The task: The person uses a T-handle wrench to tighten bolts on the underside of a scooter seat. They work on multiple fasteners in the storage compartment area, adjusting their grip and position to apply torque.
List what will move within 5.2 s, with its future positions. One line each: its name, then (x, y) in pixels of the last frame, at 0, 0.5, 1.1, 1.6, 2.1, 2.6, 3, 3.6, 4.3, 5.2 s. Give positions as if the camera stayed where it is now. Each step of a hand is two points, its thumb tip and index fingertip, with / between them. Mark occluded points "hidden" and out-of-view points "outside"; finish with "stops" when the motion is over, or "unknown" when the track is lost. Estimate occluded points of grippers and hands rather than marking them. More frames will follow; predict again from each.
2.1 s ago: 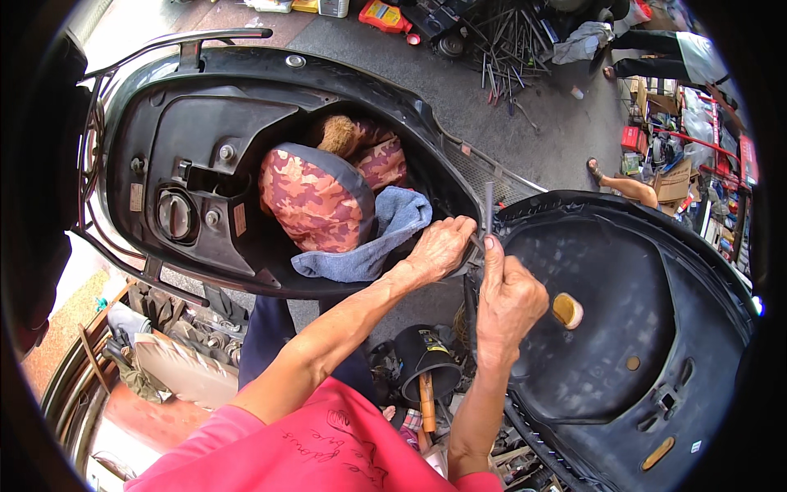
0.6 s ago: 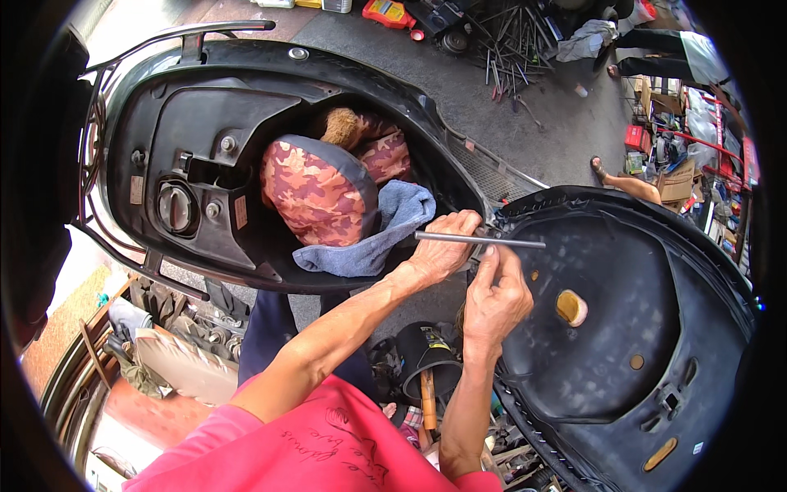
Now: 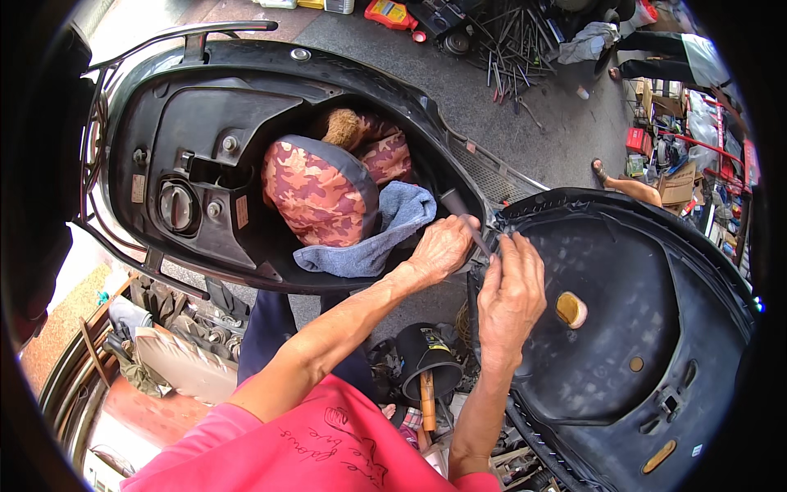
metal T-handle wrench: (476, 236) (485, 242) (475, 247) (476, 249) (477, 243) (473, 248) (469, 257) (466, 254) (477, 246) (482, 254)
right hand: (500, 260)/(510, 236) (490, 256)/(488, 226) (489, 254)/(492, 235) (495, 257)/(497, 230) (463, 230)/(458, 270) (469, 246)/(464, 272) (470, 264)/(477, 242) (468, 255)/(479, 240) (481, 255)/(482, 264) (465, 232)/(459, 246)

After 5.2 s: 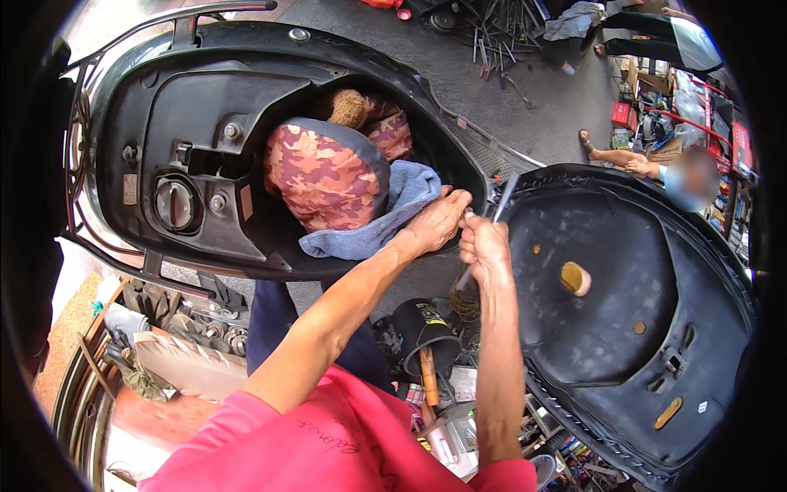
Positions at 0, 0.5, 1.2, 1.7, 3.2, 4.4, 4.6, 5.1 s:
metal T-handle wrench: (484, 229) (475, 247) (477, 249) (468, 223) (399, 319) (255, 328) (257, 287) (289, 273)
left hand: (458, 221)/(466, 201) (466, 222)/(465, 208) (463, 235)/(466, 214) (465, 219)/(466, 192) (317, 240)/(289, 213) (276, 240)/(237, 210) (247, 209)/(215, 188) (254, 189)/(245, 179)
right hand: (468, 208)/(462, 222) (481, 259)/(488, 223) (493, 224)/(473, 223) (465, 214)/(468, 214) (478, 431)/(476, 371) (237, 458)/(201, 465) (243, 465)/(212, 476) (281, 474)/(229, 464)

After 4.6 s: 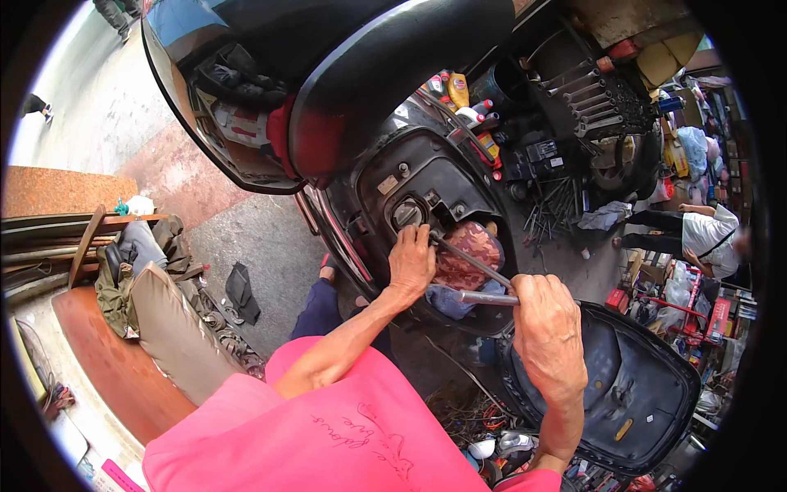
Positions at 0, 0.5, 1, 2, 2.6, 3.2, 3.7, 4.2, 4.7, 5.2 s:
metal T-handle wrench: (491, 274) (494, 278) (497, 273) (526, 271) (525, 283) (544, 311) (542, 299) (542, 298) (540, 299) (538, 312)
left hand: (432, 248)/(428, 227) (432, 241)/(432, 233) (435, 241)/(431, 236) (502, 270)/(505, 249) (502, 283)/(507, 263) (518, 308)/(525, 287) (511, 296)/(519, 274) (513, 293)/(519, 274) (508, 299)/(515, 278) (505, 316)/(514, 295)
right hand: (521, 306)/(521, 301) (530, 312)/(528, 297) (529, 300)/(532, 294) (581, 249)/(550, 258) (433, 250)/(445, 231) (437, 243)/(441, 234) (434, 238)/(440, 233) (431, 236)/(437, 234) (434, 232)/(442, 242) (435, 243)/(438, 240)

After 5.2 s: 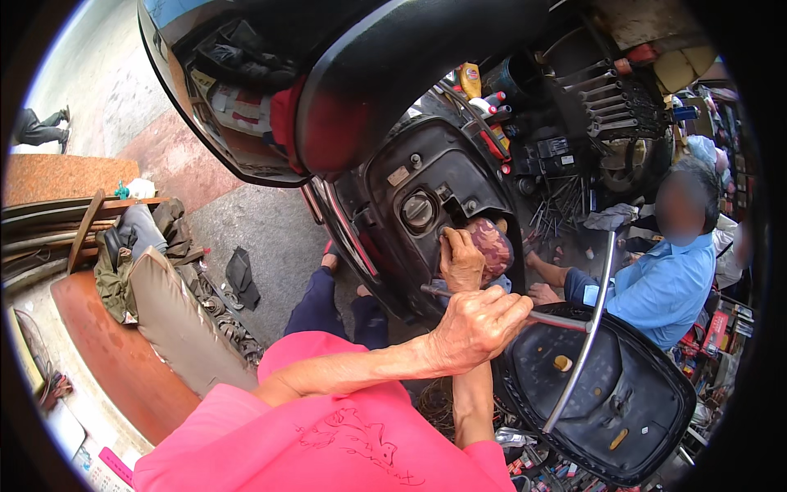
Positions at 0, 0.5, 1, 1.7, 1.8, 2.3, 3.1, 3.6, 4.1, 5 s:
metal T-handle wrench: (550, 319) (544, 312) (514, 299) (469, 272) (468, 271) (496, 315) (533, 293) (525, 280) (539, 268) (531, 274)
left hand: (515, 321)/(527, 300) (509, 315)/(520, 295) (486, 303)/(491, 288) (445, 276)/(443, 262) (443, 277)/(442, 262) (467, 315)/(478, 294) (501, 284)/(512, 267) (499, 272)/(507, 258) (516, 272)/(530, 256) (520, 276)/(534, 264)
right hand: (444, 237)/(447, 234) (438, 222)/(445, 231) (470, 202)/(476, 204) (408, 160)/(415, 160) (411, 158)/(418, 159) (546, 235)/(492, 237) (555, 313)/(552, 303) (546, 305)/(550, 289) (575, 273)/(578, 301) (568, 301)/(574, 268)

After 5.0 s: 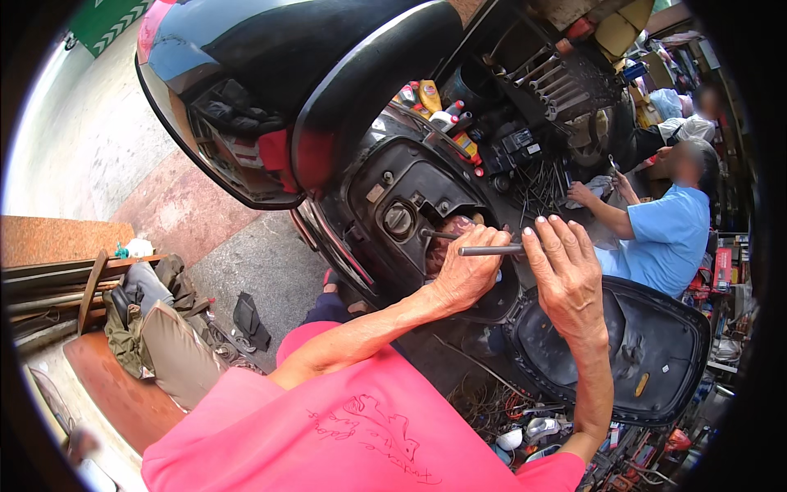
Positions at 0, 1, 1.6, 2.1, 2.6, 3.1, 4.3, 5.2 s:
metal T-handle wrench: (502, 247) (512, 249) (510, 249) (512, 244) (509, 245) (483, 230) (507, 249) (487, 243)
left hand: (497, 254)/(505, 239) (495, 256)/(499, 248) (494, 258)/(498, 247) (495, 253)/(499, 244) (489, 251)/(491, 245) (478, 250)/(484, 239) (488, 256)/(490, 245) (482, 250)/(476, 238)
right hand: (538, 260)/(534, 229) (541, 264)/(531, 231) (551, 233)/(567, 261) (531, 265)/(535, 237) (527, 265)/(520, 238) (523, 252)/(534, 236) (528, 253)/(537, 260) (503, 254)/(495, 241)

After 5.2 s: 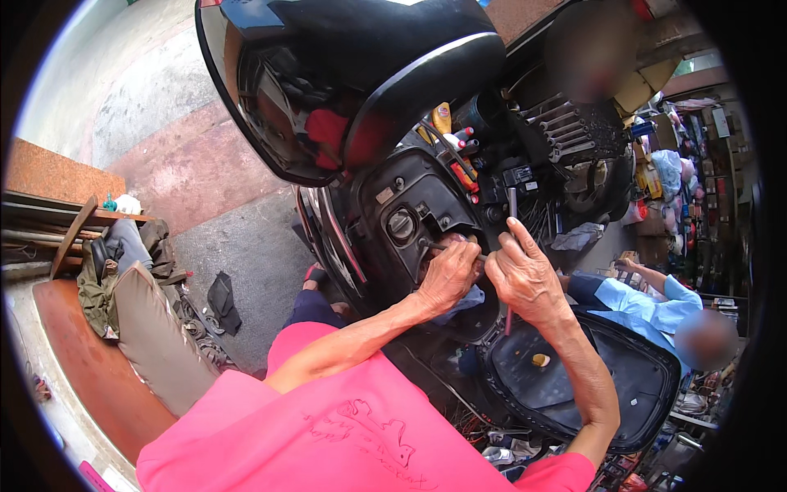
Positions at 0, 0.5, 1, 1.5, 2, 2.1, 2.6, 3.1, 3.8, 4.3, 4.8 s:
metal T-handle wrench: (487, 258) (527, 236) (521, 231) (520, 227) (521, 234) (519, 236) (533, 226) (532, 229) stops
left hand: (479, 265)/(476, 253) (507, 240)/(512, 230) (503, 236)/(508, 227) (502, 235)/(507, 225) (502, 239)/(507, 230) (501, 241)/(507, 231) (513, 232)/(517, 222) (514, 238)/(517, 230) (514, 236)/(514, 232) (512, 235)/(512, 229) (506, 242)/(511, 233)
right hand: (502, 269)/(497, 256) (546, 254)/(542, 230) (540, 243)/(537, 224) (541, 238)/(536, 220) (538, 243)/(537, 229) (537, 248)/(537, 234) (563, 202)/(570, 227) (579, 223)/(587, 239) (544, 249)/(552, 237) (540, 248)/(549, 226) (538, 243)/(549, 241)

